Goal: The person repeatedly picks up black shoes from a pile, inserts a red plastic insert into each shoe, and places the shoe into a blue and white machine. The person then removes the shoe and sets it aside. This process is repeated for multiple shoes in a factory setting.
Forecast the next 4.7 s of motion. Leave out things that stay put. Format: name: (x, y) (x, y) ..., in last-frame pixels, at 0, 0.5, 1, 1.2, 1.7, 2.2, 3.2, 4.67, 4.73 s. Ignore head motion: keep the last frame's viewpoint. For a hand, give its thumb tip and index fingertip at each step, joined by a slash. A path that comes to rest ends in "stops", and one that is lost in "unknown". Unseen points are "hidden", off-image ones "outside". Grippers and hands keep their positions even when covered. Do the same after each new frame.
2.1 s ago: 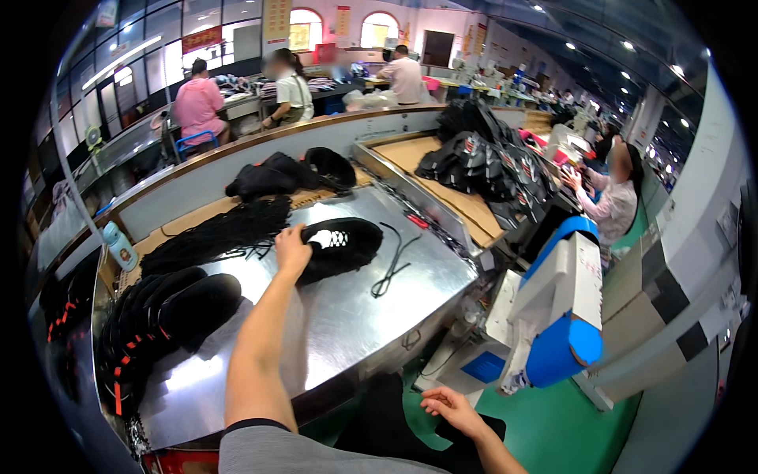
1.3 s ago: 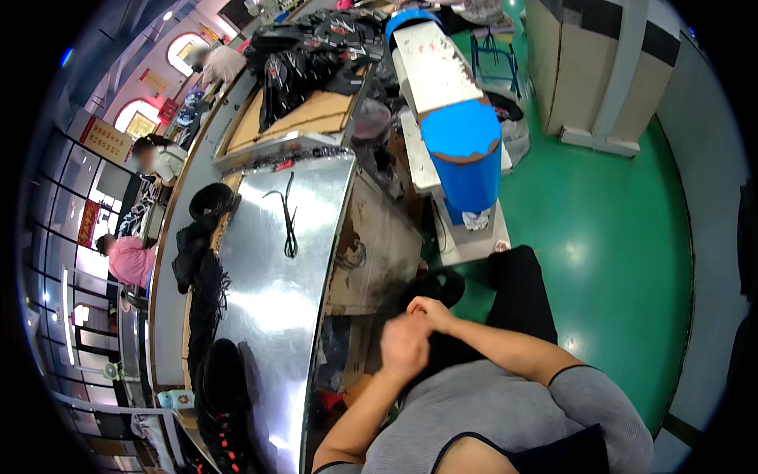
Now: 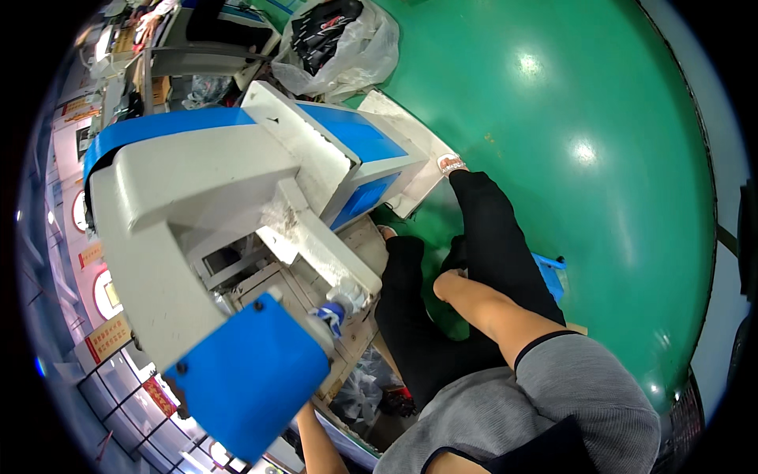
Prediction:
black shoe upper with red trim: (456, 255) (456, 255) (456, 255) hidden hidden hidden (454, 254) (415, 264) (422, 263)
left hand: (290, 369)/(278, 365) (287, 373)/(256, 372) (286, 378)/(254, 374) (279, 372)/(250, 368) (275, 354)/(246, 350) (286, 345)/(260, 342) (423, 337)/(438, 295) (352, 299)/(350, 283) (352, 302)/(353, 283)
right hand: (450, 301)/(451, 294) (445, 279)/(447, 266) (445, 149)/(440, 144) (499, 235)/(495, 232) (476, 253)/(473, 249) (476, 253)/(472, 250) (576, 372)/(572, 381) (365, 256)/(373, 260) (362, 261)/(372, 262)

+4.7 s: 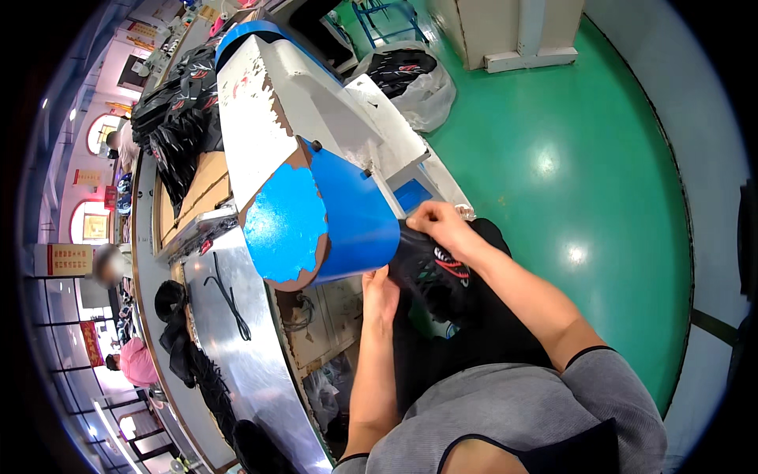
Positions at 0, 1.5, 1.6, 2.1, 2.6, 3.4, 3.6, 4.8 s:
black shoe upper with red trim: (431, 270) (410, 280) (407, 282) (409, 269) (406, 301) (389, 278) (389, 279) (253, 441)
left hand: (380, 260)/(384, 248) (361, 265)/(355, 255) (360, 261)/(357, 247) (347, 238)/(350, 231) (326, 294)/(339, 282) (365, 263)/(354, 246) (350, 248)/(348, 238) (282, 453)/(274, 448)
right hand: (406, 223)/(412, 228) (396, 271)/(402, 256) (392, 269)/(397, 254) (404, 248)/(405, 252) (400, 284)/(403, 283) (392, 257)/(400, 254) (392, 245)/(397, 243) (352, 359)/(349, 357)

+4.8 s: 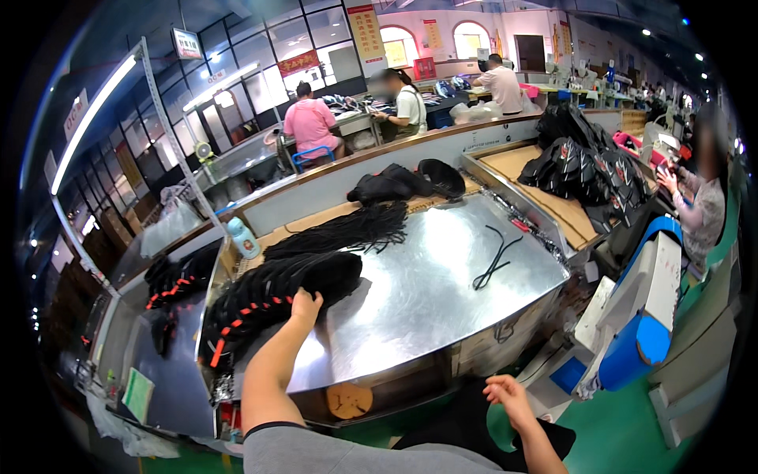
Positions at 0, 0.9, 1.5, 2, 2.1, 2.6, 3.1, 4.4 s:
black shoe upper with red trim: (399, 181) (401, 188) (410, 161) (465, 265) (469, 260) (469, 275) (467, 271) (566, 424)
black shoe upper with red trim: (372, 191) (372, 191) (380, 169) (424, 262) (429, 256) (447, 275) stops
black shoe upper with red trim: (442, 179) (442, 179) (442, 179) (442, 179) (442, 179) (461, 179) (464, 181) (513, 254)
left hand: (315, 307)/(318, 297) (410, 195)/(428, 179) (421, 181)/(426, 178) (464, 304)/(481, 295) (474, 302)/(495, 288) (469, 204)/(476, 200) (472, 212)/(487, 195) (530, 328)/(552, 301)
right hand: (493, 386)/(488, 382) (484, 309)/(484, 299) (487, 315)/(486, 306) (498, 320)/(513, 294) (497, 320)/(506, 292) (494, 319)/(494, 304) (495, 316)/(496, 304) (566, 432)/(581, 425)

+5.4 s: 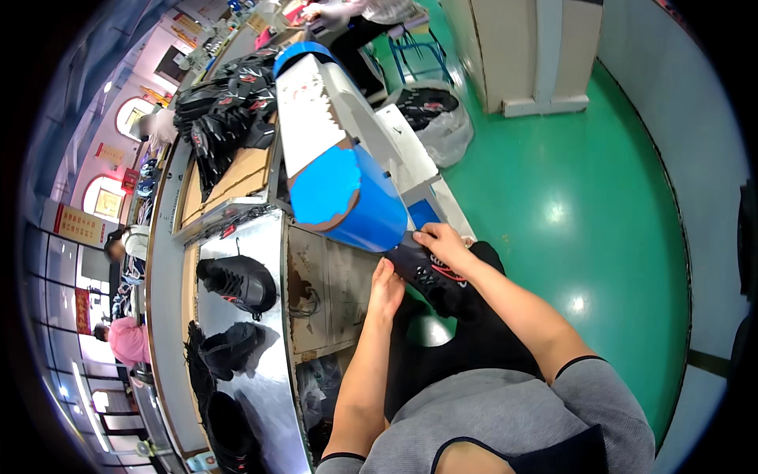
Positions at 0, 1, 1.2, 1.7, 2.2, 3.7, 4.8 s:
black shoe upper with red trim: (431, 275) (420, 300) (445, 307) (439, 328) (406, 272) (376, 272) (361, 289)
left hand: (390, 260)/(394, 253) (378, 272)/(393, 265) (384, 291)/(384, 283) (419, 346)/(400, 332) (381, 264)/(377, 254) (377, 275)/(373, 262) (399, 322)/(381, 298)
right hand: (415, 234)/(422, 241) (409, 255)/(411, 262) (463, 254)/(458, 259) (463, 266)/(466, 239) (402, 256)/(406, 244) (394, 269)/(396, 261) (390, 298)/(393, 266)

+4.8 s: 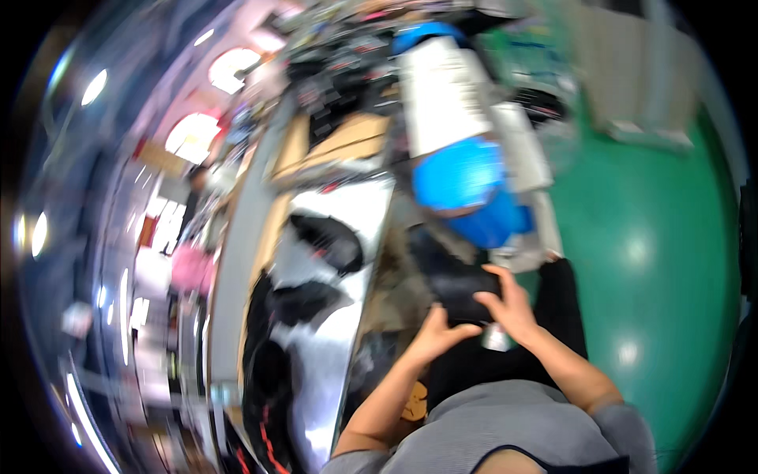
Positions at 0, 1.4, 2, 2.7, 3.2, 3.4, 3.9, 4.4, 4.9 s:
black shoe upper with red trim: (452, 282) (274, 360) stops
black shoe upper with red trim: (306, 302) (389, 319) (514, 294) (519, 302) (532, 314) (529, 312) (502, 291) (505, 282) (507, 285)
left hand: (478, 325)/(468, 296) (384, 328)/(375, 316) (484, 265)/(492, 254) (483, 272)/(493, 262) (482, 339)/(479, 319) (503, 348)/(488, 332) (466, 274)/(465, 259) (481, 242)/(482, 239) (474, 244)/(474, 233)
right hand: (477, 299)/(489, 269) (471, 309)/(465, 283) (510, 242)/(513, 248) (512, 239)/(516, 244) (574, 285)/(565, 283) (575, 279)/(565, 274) (500, 281)/(504, 269) (512, 264)/(511, 264) (513, 266)/(511, 264)

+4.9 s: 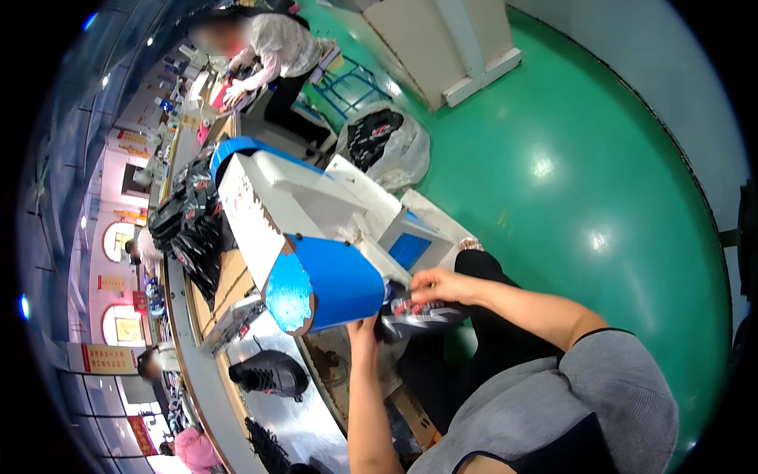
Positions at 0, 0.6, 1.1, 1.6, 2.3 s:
black shoe upper with red trim: (420, 315) (388, 342) (399, 325) (402, 317) (408, 317)
left hand: (371, 304)/(365, 294) (377, 367)/(372, 346) (390, 337)/(382, 319) (379, 309)/(375, 302) (381, 309)/(376, 299)
right hand: (413, 297)/(411, 296) (426, 334)/(400, 327) (401, 307)/(403, 308) (400, 299)/(401, 293) (408, 290)/(404, 286)

